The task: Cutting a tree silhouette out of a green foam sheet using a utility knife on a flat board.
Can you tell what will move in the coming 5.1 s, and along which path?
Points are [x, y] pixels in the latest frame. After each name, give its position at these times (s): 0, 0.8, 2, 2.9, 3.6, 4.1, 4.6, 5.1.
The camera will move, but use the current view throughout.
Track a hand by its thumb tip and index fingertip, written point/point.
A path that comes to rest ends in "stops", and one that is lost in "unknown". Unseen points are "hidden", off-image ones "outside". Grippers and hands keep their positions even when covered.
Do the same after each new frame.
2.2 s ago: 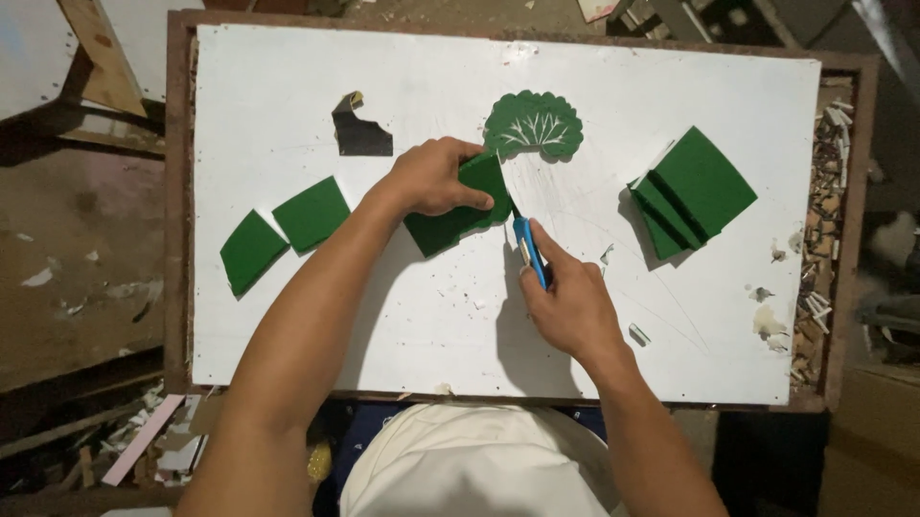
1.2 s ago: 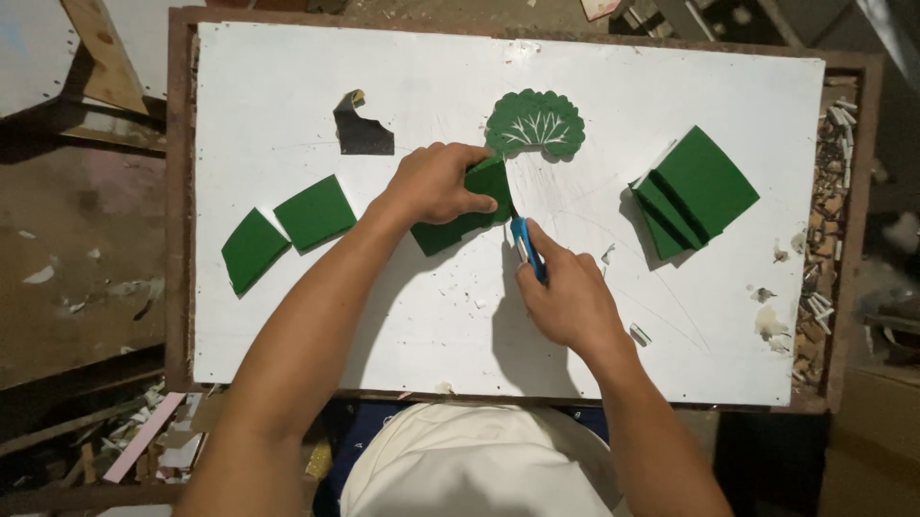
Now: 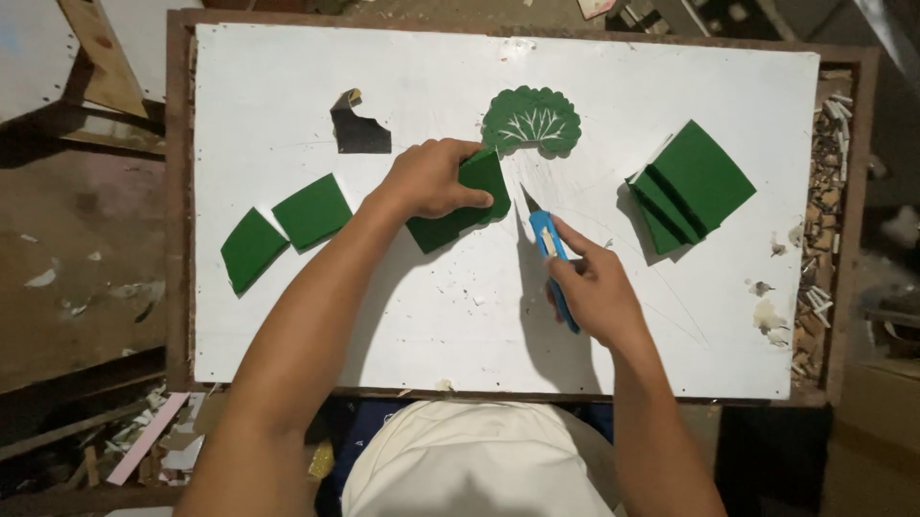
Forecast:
green foam sheet: [460, 205] [463, 224] [460, 186] [466, 185] stops
blue utility knife: [551, 251] [568, 216] [564, 235] [521, 262] [519, 253] [520, 256] [532, 266] [528, 264]
left hand: [483, 202]/[481, 168] [489, 237]/[503, 193] [497, 210]/[472, 176] [503, 209]/[485, 181] [504, 207]/[498, 191] [506, 204]/[497, 188] [503, 210]/[483, 182] [503, 211]/[485, 182]
right hand: [552, 263]/[551, 228] [527, 233]/[549, 225] [579, 224]/[552, 236] [541, 244]/[502, 243] [541, 240]/[499, 238] [543, 245]/[501, 235] [556, 250]/[515, 245] [548, 245]/[507, 244]

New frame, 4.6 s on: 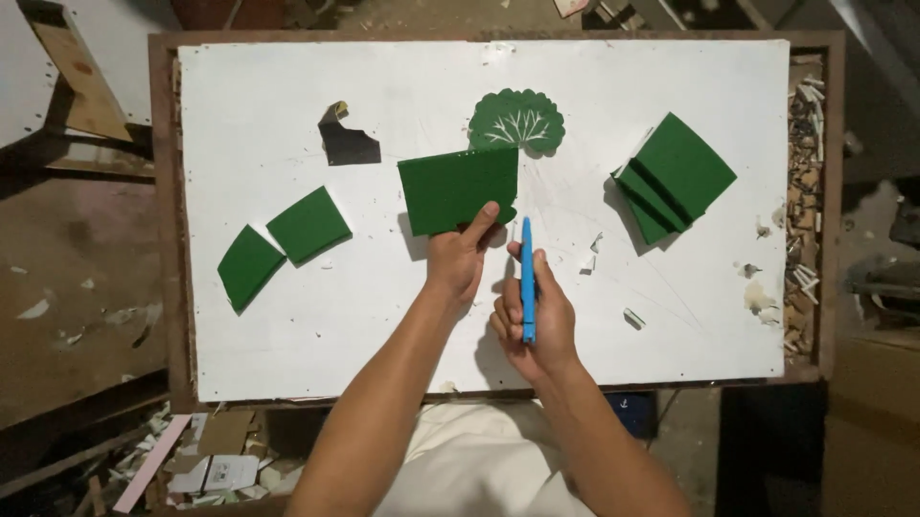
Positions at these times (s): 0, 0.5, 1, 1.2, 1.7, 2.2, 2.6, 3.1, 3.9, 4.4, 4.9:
blue utility knife: [528, 269] [523, 267] [524, 267] [527, 267] [527, 262] [530, 265] [534, 264] [533, 263] [551, 282] [537, 251] [531, 251]
right hand: [550, 251]/[509, 249] [542, 246]/[501, 248] [542, 244]/[505, 248] [544, 243]/[508, 247] [540, 238]/[508, 244] [540, 239]/[512, 245] [540, 244]/[518, 249] [536, 242]/[519, 248] [545, 281]/[542, 266] [537, 272]/[547, 222] [537, 260]/[541, 217]

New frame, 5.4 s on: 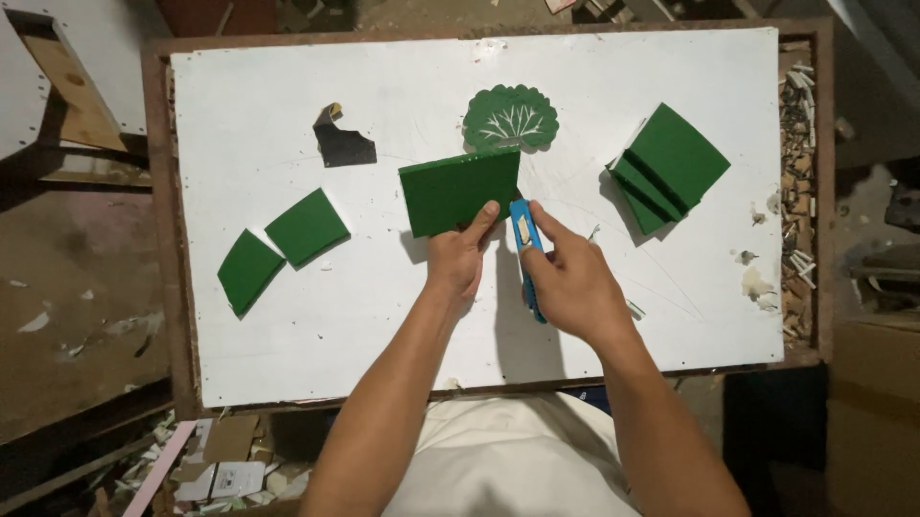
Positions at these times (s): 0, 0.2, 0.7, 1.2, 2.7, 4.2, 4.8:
blue utility knife: [528, 247] [534, 250] [563, 185] [584, 240] [559, 225] [516, 259] [546, 236]
right hand: [535, 255]/[538, 213] [538, 260]/[538, 214] [528, 193]/[549, 191] [563, 241]/[570, 239] [558, 226]/[552, 221] [533, 243]/[496, 240] [535, 248]/[537, 233]

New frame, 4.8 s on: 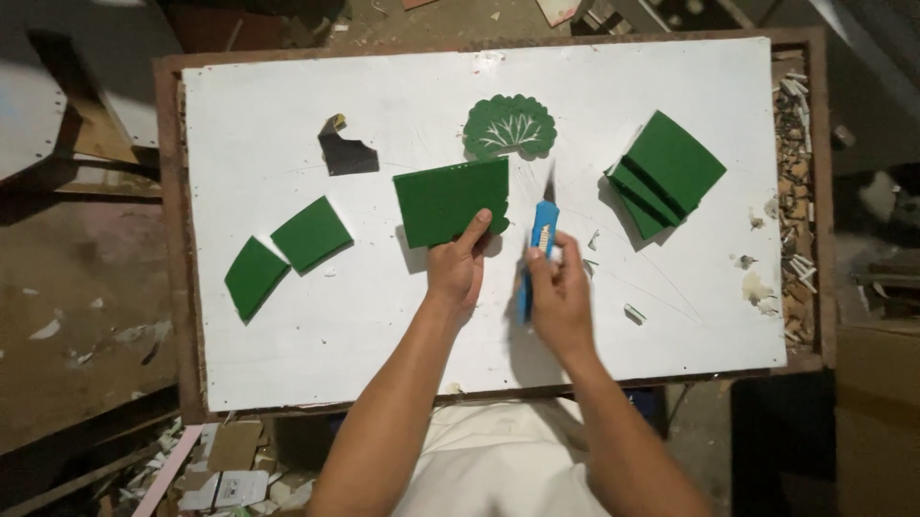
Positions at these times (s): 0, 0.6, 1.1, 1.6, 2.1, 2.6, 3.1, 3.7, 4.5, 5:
blue utility knife: [542, 241] [553, 233] [531, 260] [518, 266] [513, 260] [514, 255] [516, 260] [524, 260] stops
left hand: [486, 219]/[463, 193] [489, 220]/[465, 194] [488, 218]/[465, 194] [492, 217]/[475, 195] [493, 209]/[486, 204] [489, 214]/[472, 194] [489, 217]/[467, 192] stops
right hand: [531, 254]/[533, 239] [538, 245]/[549, 224] [544, 254]/[514, 245] [534, 250]/[493, 243] [531, 244]/[491, 238] [531, 239]/[492, 234] [532, 242]/[491, 238] [533, 241]/[499, 239] [533, 236]/[505, 238] [533, 235]/[507, 239]

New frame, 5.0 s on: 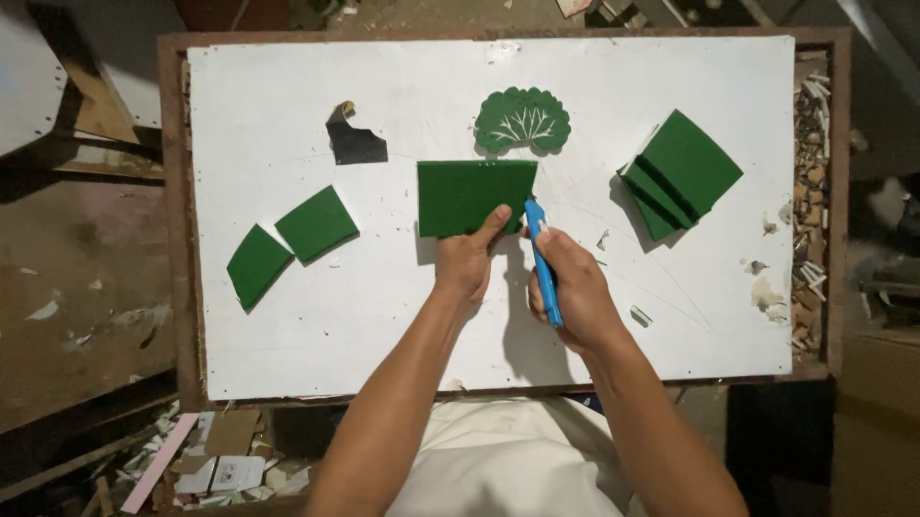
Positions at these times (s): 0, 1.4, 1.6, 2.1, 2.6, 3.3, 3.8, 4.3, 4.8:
blue utility knife: [542, 257] [540, 275] [561, 271] [551, 250] [547, 241] [548, 242] [571, 198] [569, 241] [569, 244]
right hand: [547, 233]/[520, 236] [550, 256]/[530, 267] [557, 273]/[561, 248] [553, 251]/[561, 221] [549, 243]/[557, 215] [551, 245]/[552, 221] [569, 194]/[567, 195] [585, 228]/[562, 234] [578, 226]/[559, 238]

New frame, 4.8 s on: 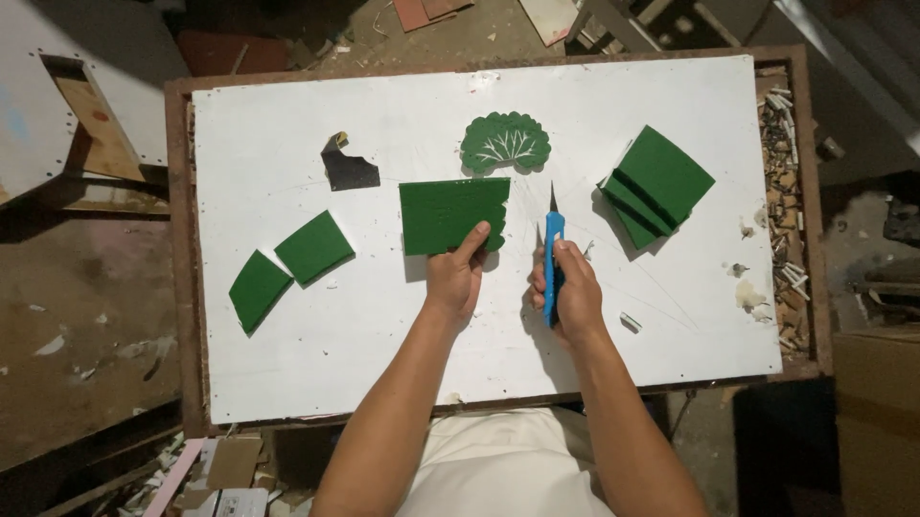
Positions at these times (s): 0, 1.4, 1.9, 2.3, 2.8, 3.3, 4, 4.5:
blue utility knife: [553, 256] [511, 268] [516, 265] [514, 254] [520, 260] [524, 255] [529, 260] [537, 259]
left hand: [486, 230]/[461, 202] [491, 229]/[475, 208] [492, 223]/[482, 212] [493, 225]/[480, 209] [489, 228]/[468, 201] stops
right hand: [561, 239]/[544, 251] [531, 246]/[498, 256] [535, 240]/[502, 254] [537, 231]/[502, 243] [532, 232]/[506, 251] [531, 223]/[515, 246] [531, 231]/[522, 255] [541, 228]/[526, 253]

